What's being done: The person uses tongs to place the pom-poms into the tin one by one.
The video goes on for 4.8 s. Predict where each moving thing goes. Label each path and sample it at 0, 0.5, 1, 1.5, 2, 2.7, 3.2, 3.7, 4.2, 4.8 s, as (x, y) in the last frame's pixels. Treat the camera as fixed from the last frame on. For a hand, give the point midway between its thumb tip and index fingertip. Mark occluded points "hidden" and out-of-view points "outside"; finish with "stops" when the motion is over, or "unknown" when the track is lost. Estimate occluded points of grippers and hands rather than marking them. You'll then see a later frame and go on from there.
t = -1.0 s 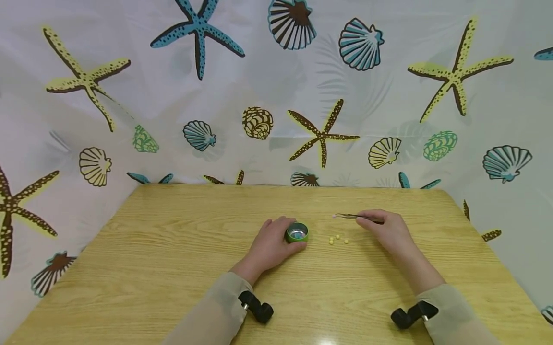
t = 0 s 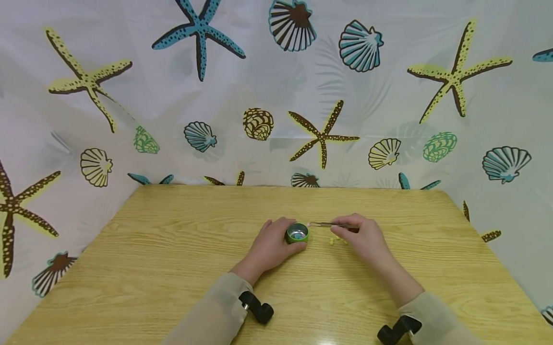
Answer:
metal tweezers: (334, 225) (331, 228) (330, 230) (334, 228) (352, 224) (364, 230) stops
right hand: (312, 220) (309, 222) (309, 225) (311, 222) (327, 218) (336, 224) stops

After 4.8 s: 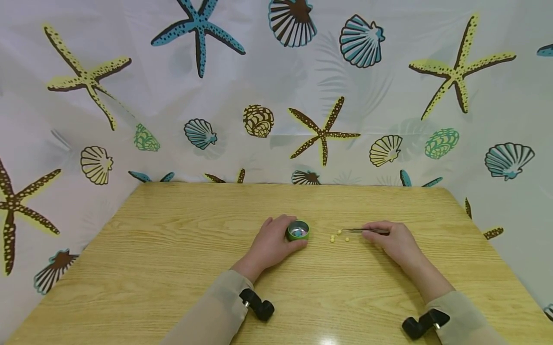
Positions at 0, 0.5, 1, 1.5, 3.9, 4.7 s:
metal tweezers: (365, 230) (362, 226) (348, 219) (335, 220) (348, 223) (370, 226)
yellow pom-pom: (340, 231) (336, 225) (321, 219) (309, 222) hidden hidden
right hand: (338, 224) (336, 220) (324, 214) (312, 215) (323, 217) (341, 219)

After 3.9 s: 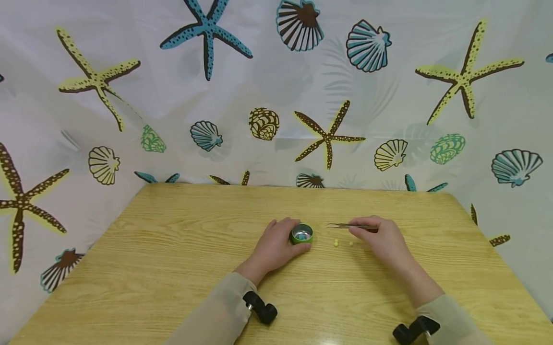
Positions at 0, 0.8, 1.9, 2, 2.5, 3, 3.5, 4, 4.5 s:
metal tweezers: (353, 226) (374, 230) (377, 237) (377, 237) (377, 238) (378, 238) (375, 230) (362, 222) (345, 219)
yellow pom-pom: (351, 243) (351, 243) (351, 243) (351, 243) (351, 243) (351, 242) (349, 232) (335, 224) (318, 221)
right hand: (327, 220) (345, 223) (349, 231) (349, 232) (349, 233) (349, 233) (348, 225) (337, 217) (322, 215)

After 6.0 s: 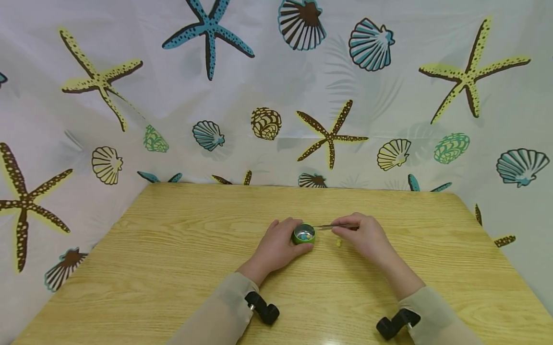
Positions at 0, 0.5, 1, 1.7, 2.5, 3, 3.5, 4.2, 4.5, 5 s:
metal tweezers: (335, 226) (347, 224) (361, 226) (366, 233) (365, 235) (368, 236) (367, 236) (362, 226) (349, 221) (336, 221)
yellow pom-pom: (339, 241) (339, 241) (339, 241) (339, 241) (339, 241) (343, 241) (342, 241) (336, 227) (324, 223) (309, 224)
right hand: (313, 222) (323, 219) (334, 220) (339, 227) (339, 229) (341, 230) (342, 231) (336, 221) (326, 216) (313, 217)

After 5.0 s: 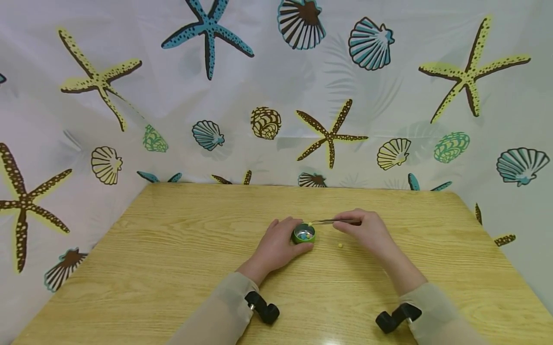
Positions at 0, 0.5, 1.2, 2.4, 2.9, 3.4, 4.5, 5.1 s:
metal tweezers: (336, 220) (330, 225) (330, 224) (362, 230) (366, 236) (366, 239) (366, 238) (357, 227)
yellow pom-pom: (340, 245) (340, 245) (340, 245) (340, 245) (340, 245) (340, 245) (341, 243) (330, 230)
right hand: (313, 216) (308, 220) (308, 220) (334, 224) (338, 231) (339, 233) (340, 233) (331, 222)

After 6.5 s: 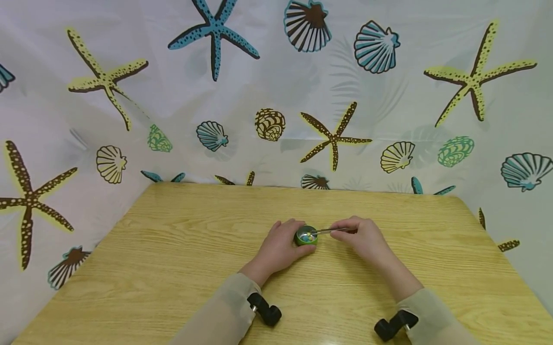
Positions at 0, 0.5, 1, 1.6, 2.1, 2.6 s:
metal tweezers: (334, 230) (334, 229) (351, 223) (376, 222) (386, 225) (381, 229)
right hand: (311, 225) (312, 223) (326, 217) (348, 216) (358, 219) (357, 224)

